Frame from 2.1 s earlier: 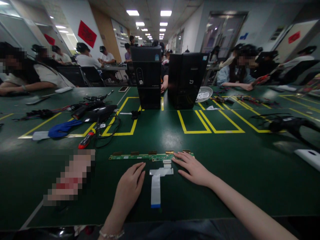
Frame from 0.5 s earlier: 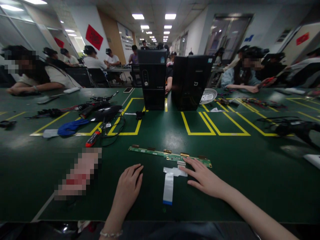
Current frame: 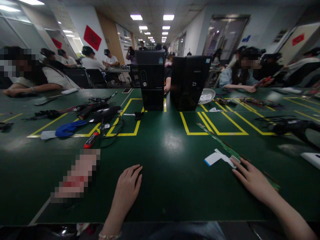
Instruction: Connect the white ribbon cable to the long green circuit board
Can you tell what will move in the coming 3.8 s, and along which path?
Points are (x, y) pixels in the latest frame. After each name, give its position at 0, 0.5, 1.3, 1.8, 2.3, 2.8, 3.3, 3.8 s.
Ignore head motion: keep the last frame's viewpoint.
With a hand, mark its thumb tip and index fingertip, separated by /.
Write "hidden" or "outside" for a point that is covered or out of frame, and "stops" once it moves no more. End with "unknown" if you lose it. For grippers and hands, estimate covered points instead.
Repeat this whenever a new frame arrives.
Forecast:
white ribbon cable: (218, 157) (235, 154) (259, 151) (259, 152) (263, 162) (256, 164) (202, 174) (161, 185)
long green circuit board: (231, 151) (247, 150) (272, 149) (273, 150) (274, 151) (278, 156) stops

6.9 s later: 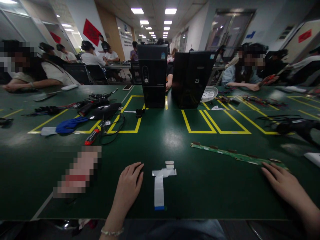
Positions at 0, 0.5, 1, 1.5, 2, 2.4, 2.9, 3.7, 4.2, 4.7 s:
white ribbon cable: (159, 181) (159, 181) (159, 181) (159, 181) (159, 181) (161, 181) (165, 177) stops
long green circuit board: (235, 155) (186, 148) (160, 154) (154, 155) (154, 155) (156, 155) stops
left hand: (141, 172)/(143, 165) (141, 172)/(143, 165) (141, 172)/(144, 165) (141, 172)/(144, 165) (141, 172)/(144, 165) (160, 177)/(164, 169) (175, 184)/(175, 169) (178, 183)/(175, 166) stops
right hand: (262, 168)/(262, 163) (208, 157)/(208, 148) (180, 172)/(181, 155) (183, 167)/(179, 154) (184, 166)/(176, 156) stops

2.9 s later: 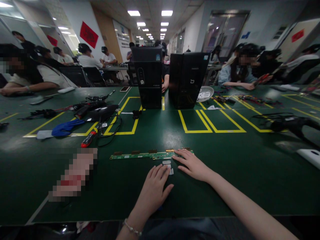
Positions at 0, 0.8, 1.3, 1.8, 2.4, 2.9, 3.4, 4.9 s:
left hand: (171, 184)/(172, 169) (174, 183)/(172, 166) (175, 182)/(172, 166) (175, 181)/(172, 165) (176, 184)/(172, 165) (174, 186)/(173, 165) (175, 184)/(172, 165) (136, 175)/(138, 166)
right hand: (179, 167)/(172, 157) (179, 167)/(172, 157) (179, 168)/(172, 157) (179, 168)/(172, 157) (178, 168)/(172, 158) (178, 170)/(172, 157) (179, 170)/(172, 158) (175, 179)/(167, 165)

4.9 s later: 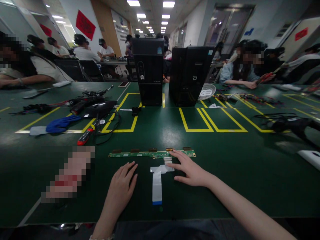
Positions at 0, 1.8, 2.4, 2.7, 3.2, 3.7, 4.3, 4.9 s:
white ribbon cable: (158, 178) (256, 151) (259, 155) (261, 160) (250, 169) (176, 177) (151, 188) (156, 186)
long green circuit board: (152, 154) (271, 149) (274, 149) (276, 152) (279, 154) stops
right hand: (176, 179)/(167, 164) (269, 164)/(273, 161) (270, 163)/(276, 164) (270, 163)/(282, 165) (257, 170)/(254, 166) (185, 183)/(179, 172) (161, 194)/(154, 184) (173, 187)/(165, 175)

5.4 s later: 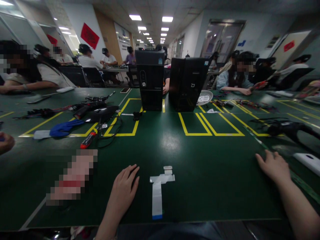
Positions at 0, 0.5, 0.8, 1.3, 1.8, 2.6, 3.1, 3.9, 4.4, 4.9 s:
long green circuit board: (270, 149) (269, 153) (260, 153) (257, 155) (232, 156) (169, 153) (150, 160) (150, 159) (156, 159) (156, 158)
left hand: (137, 177)/(139, 167) (137, 177)/(139, 168) (137, 177)/(139, 168) (137, 177)/(139, 167) (137, 177)/(139, 167) (137, 177)/(139, 167) (137, 177)/(139, 167) (146, 179)/(150, 170) (172, 187)/(175, 175) (174, 188)/(175, 175)
right hand: (258, 152)/(268, 152) (259, 155)/(266, 156) (257, 158)/(261, 157) (259, 159)/(268, 161) (239, 164)/(239, 158) (175, 165)/(176, 152) (156, 176)/(158, 159) (181, 171)/(174, 161) (183, 174)/(176, 162) (182, 174)/(175, 163)

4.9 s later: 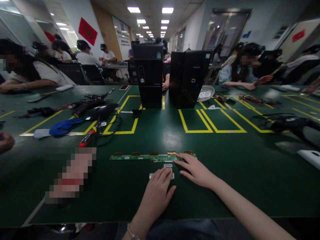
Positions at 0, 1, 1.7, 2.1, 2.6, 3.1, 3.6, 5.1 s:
white ribbon cable: (161, 181) (162, 179) (162, 178) (162, 179) (161, 180) (161, 181) (159, 182) (195, 167)
long green circuit board: (153, 157) (152, 157) (153, 158) (153, 157) (153, 157) (153, 157) (152, 157) (199, 149)
left hand: (173, 186)/(174, 173) (175, 184)/(175, 171) (174, 181)/(175, 169) (173, 183)/(174, 169) (172, 184)/(174, 170) (164, 174)/(169, 163) (129, 177)/(131, 171) (131, 174)/(132, 167)

